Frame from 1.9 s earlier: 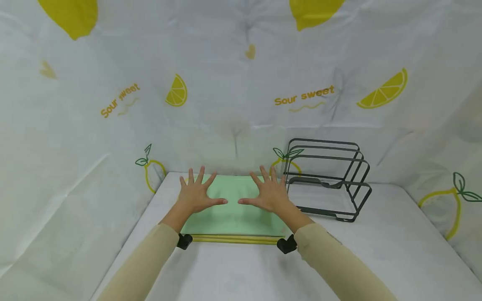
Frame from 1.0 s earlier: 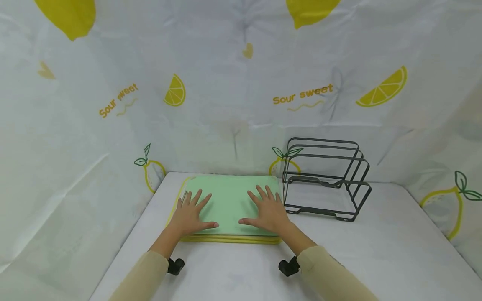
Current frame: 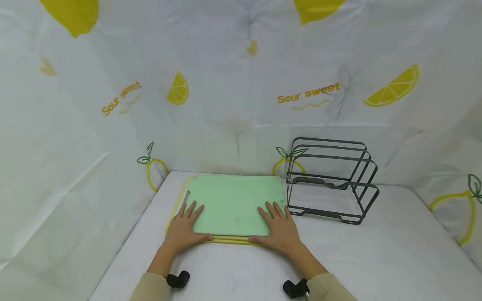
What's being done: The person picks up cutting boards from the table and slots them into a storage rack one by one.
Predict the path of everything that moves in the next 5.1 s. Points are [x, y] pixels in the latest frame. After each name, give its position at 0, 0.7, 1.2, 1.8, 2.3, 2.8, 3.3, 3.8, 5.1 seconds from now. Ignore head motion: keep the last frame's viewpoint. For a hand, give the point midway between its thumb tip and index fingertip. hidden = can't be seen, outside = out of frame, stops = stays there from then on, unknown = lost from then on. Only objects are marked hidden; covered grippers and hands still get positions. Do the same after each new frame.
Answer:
left hand: [213, 222] [212, 223] [208, 223] [209, 223] [208, 224] [208, 226] [206, 224] [204, 222] [200, 219]
right hand: [260, 224] [263, 225] [268, 224] [269, 225] [271, 224] stops

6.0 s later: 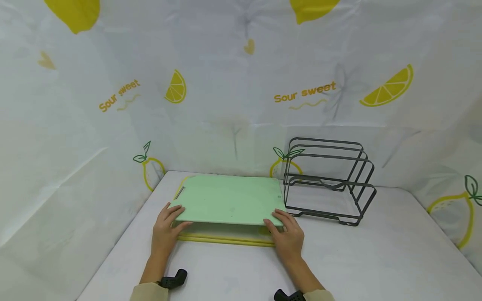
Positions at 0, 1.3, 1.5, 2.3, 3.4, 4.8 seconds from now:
left hand: [192, 218] [188, 215] [188, 215] [179, 212] [180, 213] [177, 203]
right hand: [274, 219] [283, 216] [283, 217] [282, 215] [285, 212] [289, 199]

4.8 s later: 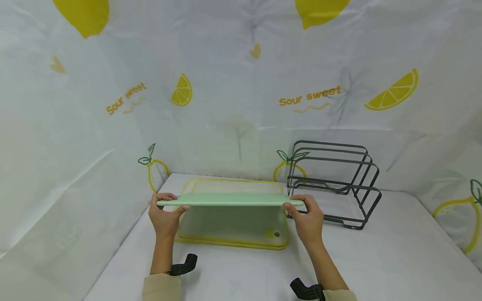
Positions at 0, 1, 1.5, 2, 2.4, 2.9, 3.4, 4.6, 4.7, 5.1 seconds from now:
left hand: [183, 205] [184, 195] [180, 187] unknown
right hand: [294, 202] [292, 194] [291, 194] [290, 194] [292, 194] [294, 193] [294, 191] [292, 196] stops

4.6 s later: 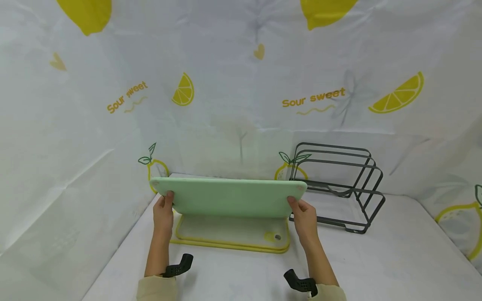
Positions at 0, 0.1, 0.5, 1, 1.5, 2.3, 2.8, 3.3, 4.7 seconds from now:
light green cutting board: [230, 198] [230, 198] [230, 198] [230, 199] [229, 199] [230, 200] [229, 199] [229, 198] [244, 176]
left hand: [177, 192] [177, 192] [177, 193] [176, 193] [175, 192] [176, 192] [175, 193] [175, 189] [184, 165]
right hand: [294, 198] [294, 199] [295, 197] [295, 197] [295, 197] [295, 197] [294, 198] [294, 197] [317, 177]

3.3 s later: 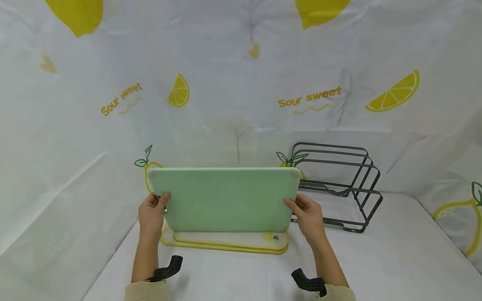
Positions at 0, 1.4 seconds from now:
light green cutting board: [226, 200] [241, 177]
left hand: [172, 191] [180, 167]
right hand: [291, 197] [314, 177]

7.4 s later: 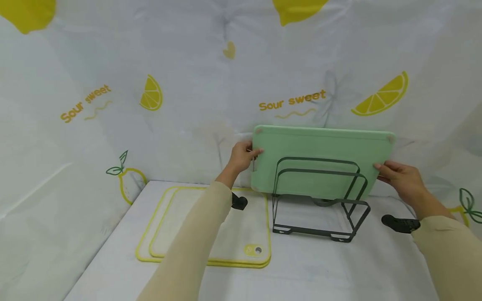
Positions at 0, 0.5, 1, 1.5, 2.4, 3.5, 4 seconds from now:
left hand: [268, 151] [254, 158] [218, 185] [184, 206] [188, 243] [188, 250] [186, 251]

